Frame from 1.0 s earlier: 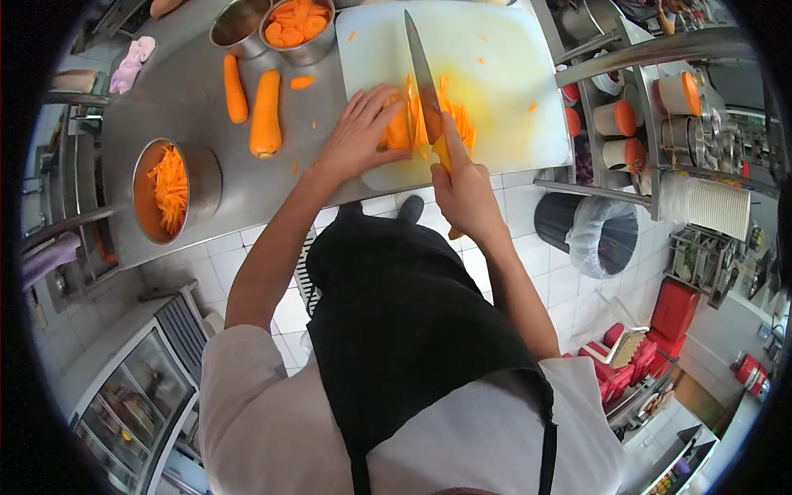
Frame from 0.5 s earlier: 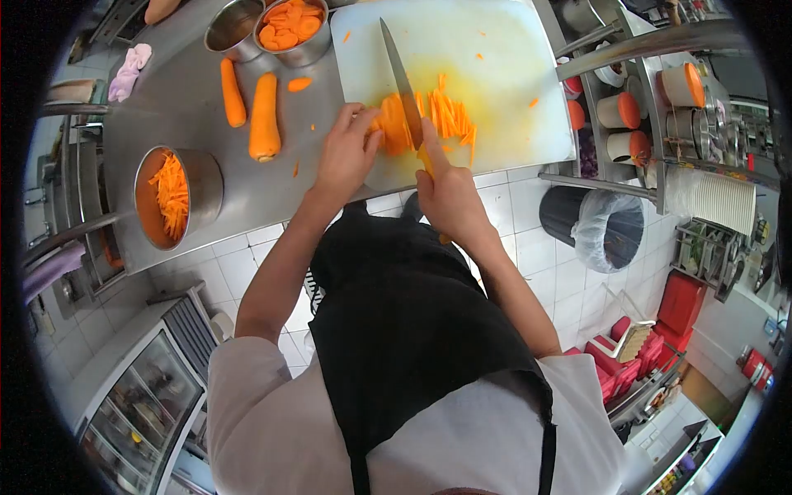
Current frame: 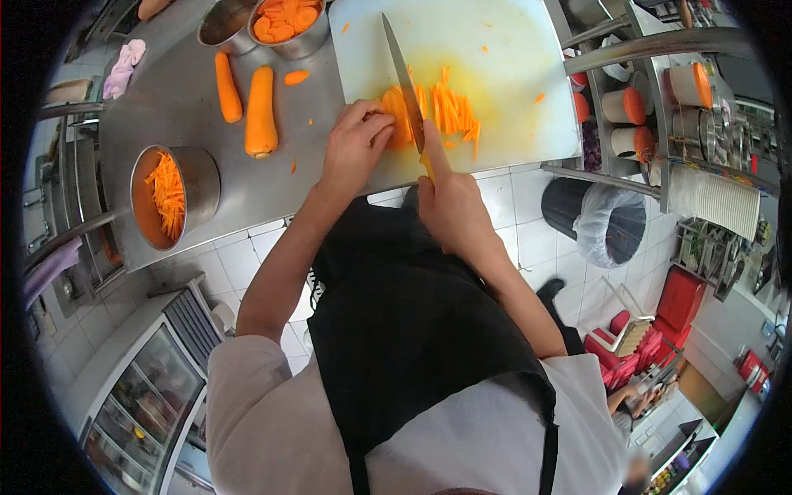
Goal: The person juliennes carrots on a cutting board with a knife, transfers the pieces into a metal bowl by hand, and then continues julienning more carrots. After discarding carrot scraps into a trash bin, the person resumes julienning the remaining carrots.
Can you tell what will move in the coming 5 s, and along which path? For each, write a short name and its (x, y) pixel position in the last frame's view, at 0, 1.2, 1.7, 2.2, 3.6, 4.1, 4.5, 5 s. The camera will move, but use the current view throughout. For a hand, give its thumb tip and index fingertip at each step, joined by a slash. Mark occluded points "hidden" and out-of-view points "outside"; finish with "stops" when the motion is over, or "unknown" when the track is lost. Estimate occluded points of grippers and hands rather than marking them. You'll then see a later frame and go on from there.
chef's knife with yellow handle: (412, 106) (411, 115) (414, 112) (410, 104) (409, 120) (412, 109) (454, 103) (424, 117)
left hand: (388, 130)/(390, 117) (389, 130)/(390, 119) (389, 130)/(390, 120) (388, 131)/(388, 120) (389, 129)/(389, 119) (389, 127)/(388, 116) (407, 145)/(410, 100) (377, 129)/(378, 111)
right hand: (425, 182)/(437, 120) (423, 187)/(435, 127) (428, 176)/(439, 111) (420, 167)/(431, 106) (419, 184)/(431, 124) (421, 172)/(434, 115) (462, 167)/(478, 112) (434, 182)/(443, 126)

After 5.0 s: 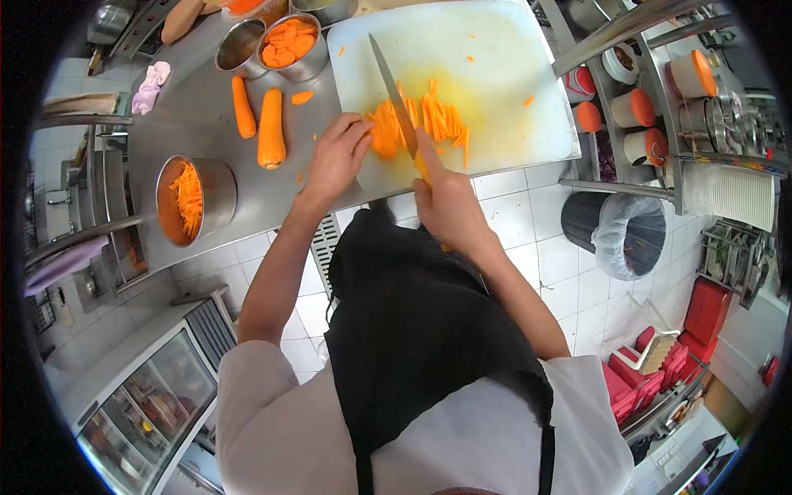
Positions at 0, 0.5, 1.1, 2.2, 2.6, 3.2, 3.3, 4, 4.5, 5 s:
chef's knife with yellow handle: (406, 124) (389, 121) (390, 117) (393, 127) (392, 129) (394, 129) (394, 128) (396, 129) (453, 121) (506, 83)
pile of julienned carrot strips: (439, 119) (439, 119) (439, 119) (439, 119) (439, 119) (439, 119) (439, 119) (439, 119) (424, 110) (439, 109)
left hand: (370, 140)/(370, 124) (375, 138)/(376, 125) (376, 140)/(375, 126) (371, 154)/(375, 122) (375, 142)/(378, 127) (374, 141)/(374, 123) (377, 141)/(377, 123) (381, 139)/(378, 118) (394, 112)/(387, 97) (476, 130)/(427, 89)
right hand: (419, 184)/(424, 131) (402, 182)/(410, 131) (409, 177)/(409, 122) (406, 188)/(411, 134) (404, 187)/(411, 134) (408, 191)/(414, 135) (408, 191)/(414, 137) (414, 201)/(419, 145) (455, 183)/(476, 137) (521, 139)/(542, 122)

